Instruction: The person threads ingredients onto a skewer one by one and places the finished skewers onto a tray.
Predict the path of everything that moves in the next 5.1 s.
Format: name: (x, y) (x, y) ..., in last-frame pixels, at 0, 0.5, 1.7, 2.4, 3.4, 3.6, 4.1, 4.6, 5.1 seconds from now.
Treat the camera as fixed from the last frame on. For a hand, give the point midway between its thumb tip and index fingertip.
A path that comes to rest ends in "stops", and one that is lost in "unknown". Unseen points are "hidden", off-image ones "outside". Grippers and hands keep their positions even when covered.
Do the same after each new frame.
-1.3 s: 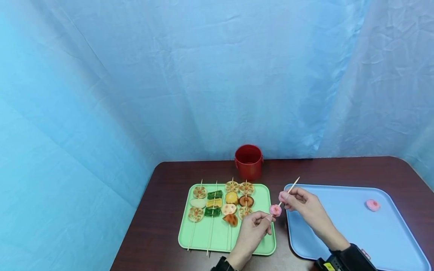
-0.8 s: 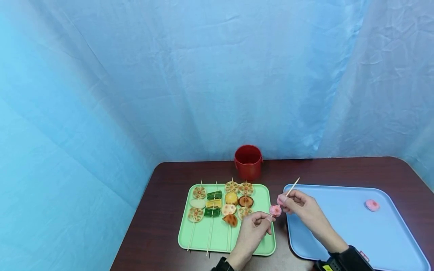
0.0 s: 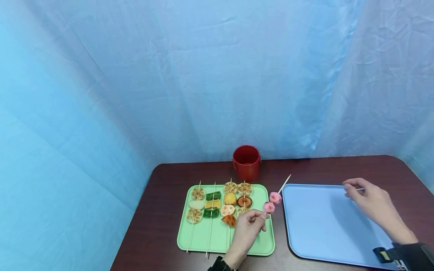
wooden skewer with pink food: (271, 205) (269, 205) (269, 205) (270, 205) (275, 210) (276, 211) stops
pink shrimp piece: (275, 198) (273, 197) (274, 197) (275, 198) (280, 202) (282, 204) stops
pink shrimp piece: (369, 203) (369, 203) (370, 202) (346, 193) (314, 184) (309, 183) (305, 182) stops
left hand: (268, 216) (266, 216) (267, 216) (268, 216) (272, 220) stops
right hand: (343, 185) (370, 193) (371, 200) (345, 189) (315, 180) (311, 179) (307, 177) (305, 177) (302, 180)

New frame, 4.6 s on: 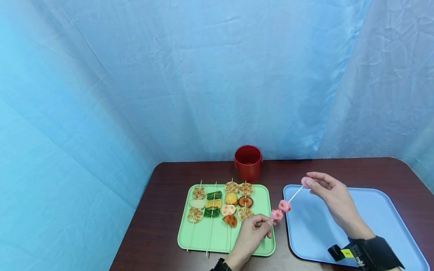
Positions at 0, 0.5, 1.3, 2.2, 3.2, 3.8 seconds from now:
pink shrimp piece: (285, 206) (285, 206) (284, 204) (279, 201) (280, 200) (276, 203)
pink shrimp piece: (307, 182) (305, 184) (301, 183) (286, 189) (286, 191) (279, 193)
right hand: (307, 178) (304, 181) (303, 179) (287, 187) (285, 187) (282, 188)

